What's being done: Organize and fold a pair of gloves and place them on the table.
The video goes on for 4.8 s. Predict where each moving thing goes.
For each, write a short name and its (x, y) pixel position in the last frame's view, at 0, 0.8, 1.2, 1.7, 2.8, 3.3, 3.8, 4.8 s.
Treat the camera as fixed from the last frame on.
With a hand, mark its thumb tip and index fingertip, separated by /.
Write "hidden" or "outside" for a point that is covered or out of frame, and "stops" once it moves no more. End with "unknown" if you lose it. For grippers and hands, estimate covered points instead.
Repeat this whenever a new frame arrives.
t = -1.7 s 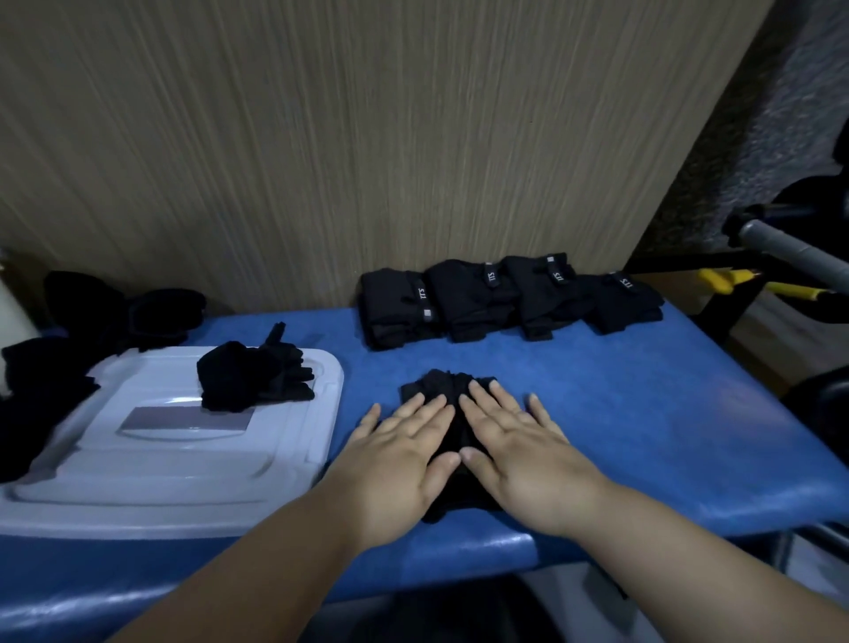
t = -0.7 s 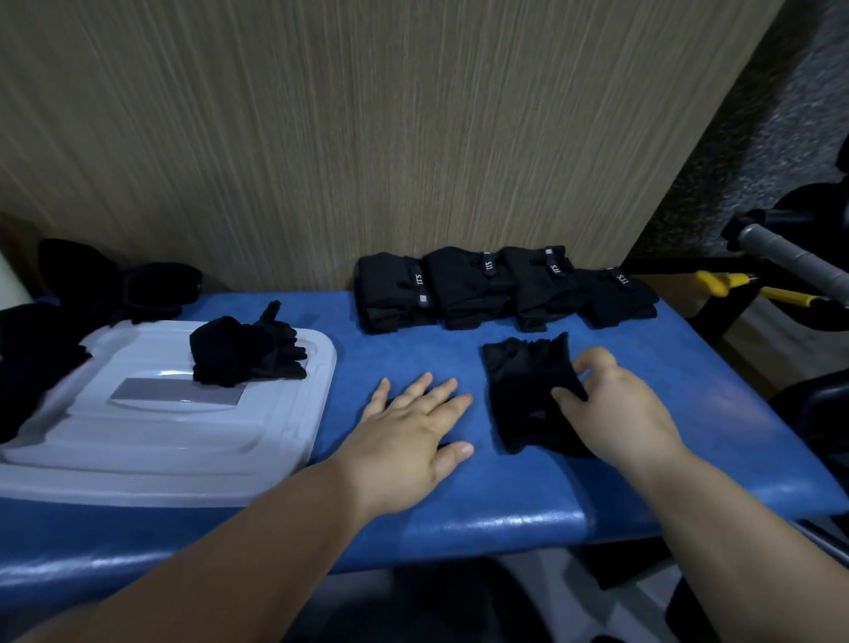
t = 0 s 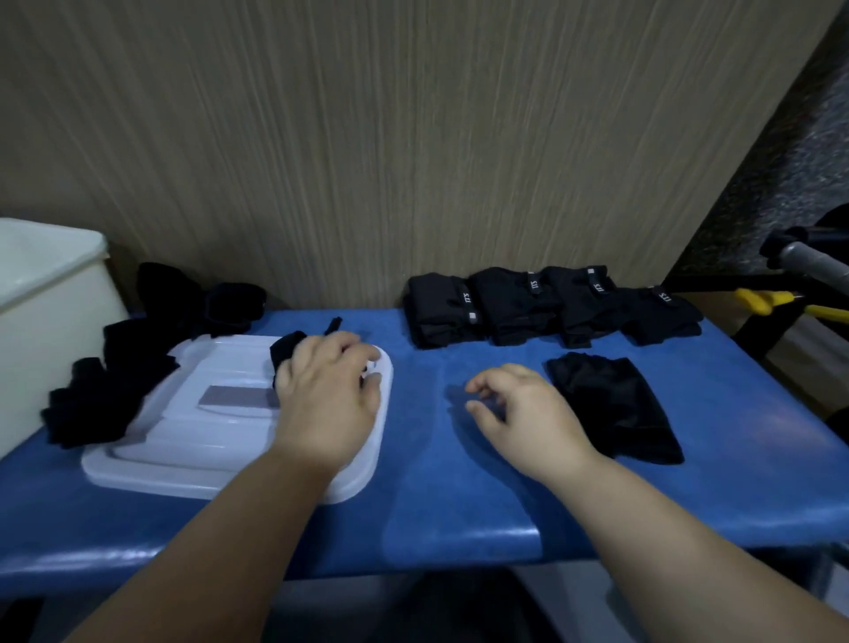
black fingerless glove: (302, 347) (444, 383) (478, 380) (467, 392) (484, 384) (494, 384) (471, 385) (489, 397)
left hand: (374, 369)/(378, 351) (429, 382)/(436, 362) (451, 392)/(464, 371) (453, 388)/(467, 378) (470, 388)/(447, 396) (475, 391)/(447, 405) (473, 367)/(470, 378) (484, 382)/(464, 397)
right hand: (471, 401)/(466, 388) (457, 387)/(472, 367) (510, 360)/(521, 353) (490, 406)/(489, 380) (494, 403)/(507, 380) (514, 390)/(526, 365) (495, 426)/(485, 394) (501, 401)/(486, 374)

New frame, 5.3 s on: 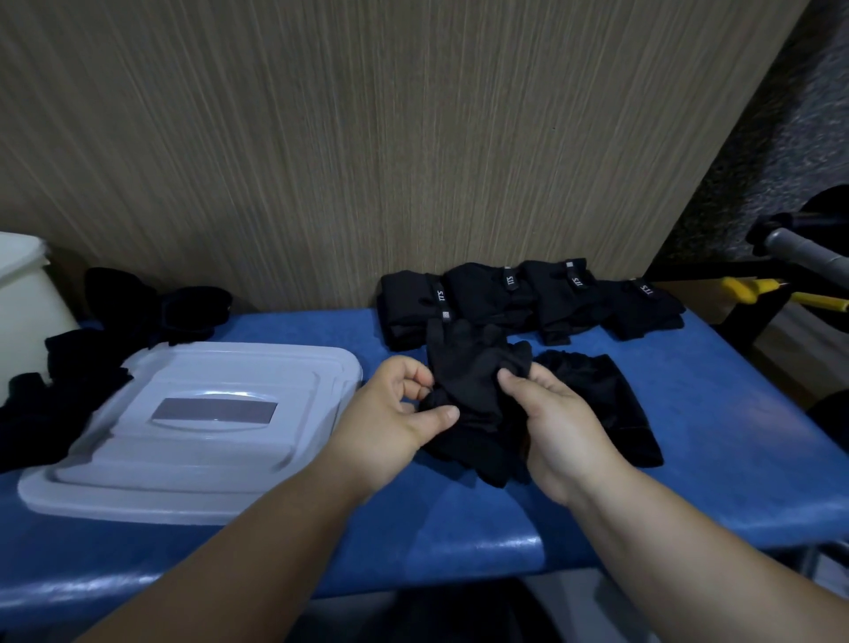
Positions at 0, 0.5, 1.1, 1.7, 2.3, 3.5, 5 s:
black fingerless glove: (610, 404) (610, 404) (610, 404) (610, 404) (580, 410) (506, 421) (483, 428)
black fingerless glove: (475, 402) (466, 426) (469, 434) (446, 422) (471, 428) (467, 470) (474, 445)
left hand: (454, 411)/(438, 386) (449, 385)/(470, 394) (437, 393)/(414, 366) (454, 430)/(453, 378) (459, 437)/(480, 398) (461, 380)/(440, 426) (452, 429)/(446, 379)
right hand: (496, 374)/(477, 364) (487, 375)/(472, 365) (496, 399)/(507, 396) (462, 445)/(459, 393) (585, 380)/(595, 361) (517, 396)/(530, 386) (493, 417)/(492, 376)

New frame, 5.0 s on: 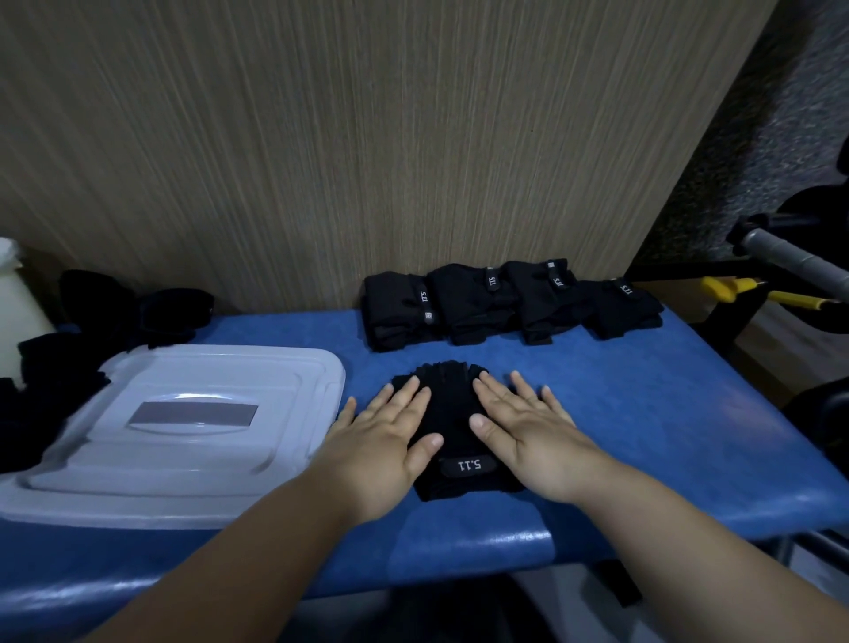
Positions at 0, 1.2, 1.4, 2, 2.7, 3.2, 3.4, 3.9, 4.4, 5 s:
black fingerless glove: (455, 427) (467, 395) (463, 410) (458, 422) (450, 427) (461, 436) (465, 432) (554, 347) (633, 304) (606, 283)
black fingerless glove: (455, 444) (466, 412) (462, 424) (458, 433) (449, 438) (458, 446) (462, 443) (548, 360) (627, 315) (603, 293)
left hand: (433, 429)/(428, 379) (440, 406)/(441, 398) (432, 395)/(425, 371) (428, 405)/(420, 350) (439, 428)/(429, 373) (441, 412)/(408, 432) (454, 405)/(426, 406) (528, 337)/(500, 324) (610, 288)/(576, 272) (580, 306)/(555, 271)
right hand: (473, 416)/(473, 376) (483, 453)/(483, 413) (483, 410)/(483, 403) (489, 415)/(482, 357) (459, 422)/(461, 375) (463, 426)/(492, 395) (468, 421)/(492, 405) (552, 354)/(536, 345) (649, 299)/(646, 295) (615, 271)/(641, 252)

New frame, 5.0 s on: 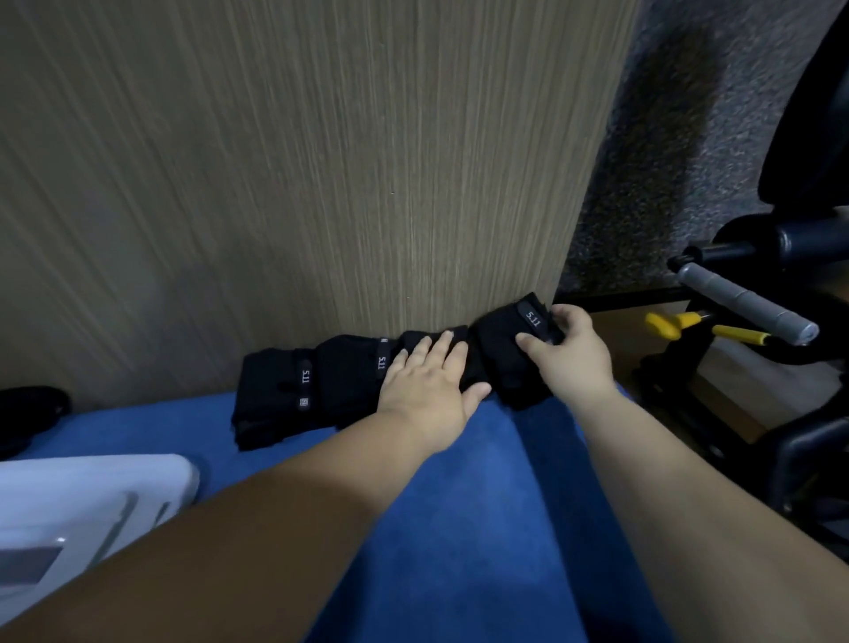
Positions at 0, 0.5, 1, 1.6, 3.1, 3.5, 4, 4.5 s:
black fingerless glove: (515, 345) (509, 354) (502, 364) (532, 350) stops
black fingerless glove: (515, 355) (506, 364) (499, 370) (533, 361) stops
black fingerless glove: outside outside outside outside (21, 579) (204, 587) (243, 564) (235, 578)
left hand: (482, 377)/(459, 334) (478, 377)/(461, 339) (477, 375)/(464, 337) (273, 414)/(275, 366) (17, 633)/(44, 580) outside/(199, 615) (246, 594)/(223, 600) (227, 592)/(194, 612)
right hand: (521, 332)/(550, 307) (511, 340)/(509, 325) (506, 353)/(506, 332) (368, 370)/(367, 369) (75, 555)/(57, 518) (252, 573)/(247, 564) (286, 612)/(269, 579) (273, 584)/(298, 584)

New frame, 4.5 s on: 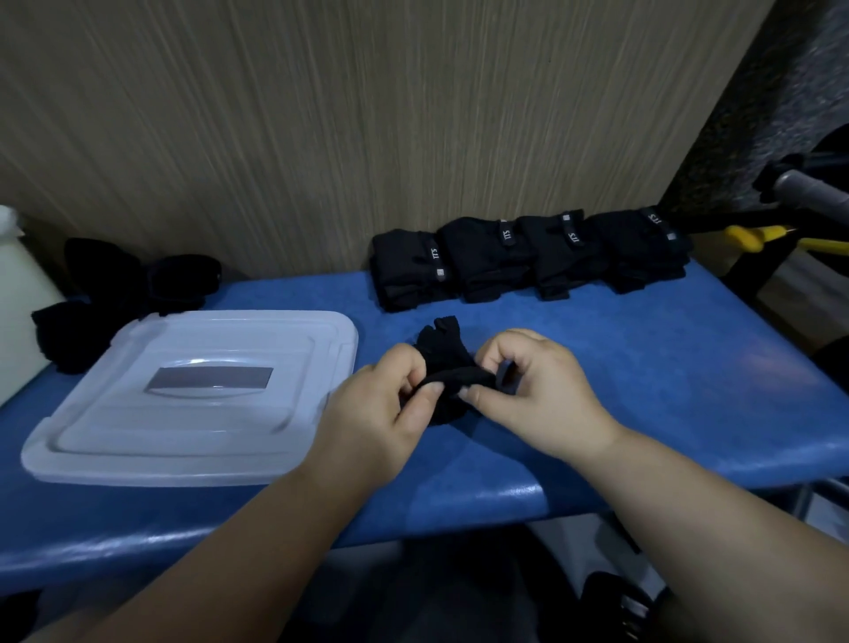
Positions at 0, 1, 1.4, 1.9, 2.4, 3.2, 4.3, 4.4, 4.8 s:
black fingerless glove: (448, 373) (449, 354) (449, 351) (458, 371) (453, 390) (445, 397) (466, 413) (473, 410) (570, 379)
left hand: (437, 385)/(415, 396) (435, 388)/(416, 392) (450, 401)/(430, 397) (437, 386)/(427, 394) (418, 390)/(415, 361) (440, 400)/(445, 350) (461, 440)/(454, 368) (469, 433)/(466, 368) (575, 383)/(568, 334)
right hand: (461, 388)/(491, 383) (467, 380)/(494, 375) (463, 385)/(458, 351) (474, 347)/(471, 367) (469, 357)/(476, 355) (454, 400)/(442, 347) (469, 378)/(491, 358) (478, 373)/(495, 368) (590, 334)/(606, 300)

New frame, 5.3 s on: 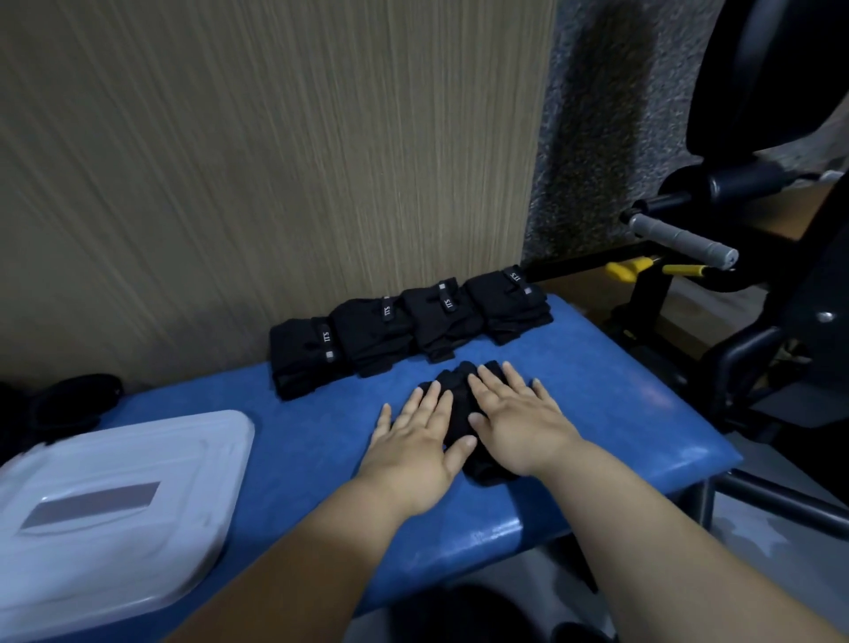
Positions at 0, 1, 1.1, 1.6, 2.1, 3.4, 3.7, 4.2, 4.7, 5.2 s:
black fingerless glove: (471, 419) (512, 400) stops
black fingerless glove: (74, 403) (74, 403) (74, 403) (69, 402) (150, 434) (328, 460) (315, 448) (337, 465) (346, 476) (336, 487)
left hand: (467, 434)/(447, 386) (69, 456)/(72, 448) (50, 459)/(51, 450) (29, 461)/(30, 447) (109, 436)/(105, 430) (270, 443)/(275, 408) (252, 438)/(250, 399) (286, 435)/(279, 423) (314, 468)/(305, 447) (322, 480)/(329, 431)
right hand: (473, 407)/(473, 368) (152, 436)/(148, 433) (109, 437)/(110, 428) (55, 423)/(76, 399) (167, 435)/(160, 436) (366, 430)/(354, 388) (337, 459)/(343, 415) (352, 439)/(328, 381) (363, 401)/(365, 365) (334, 482)/(343, 422)

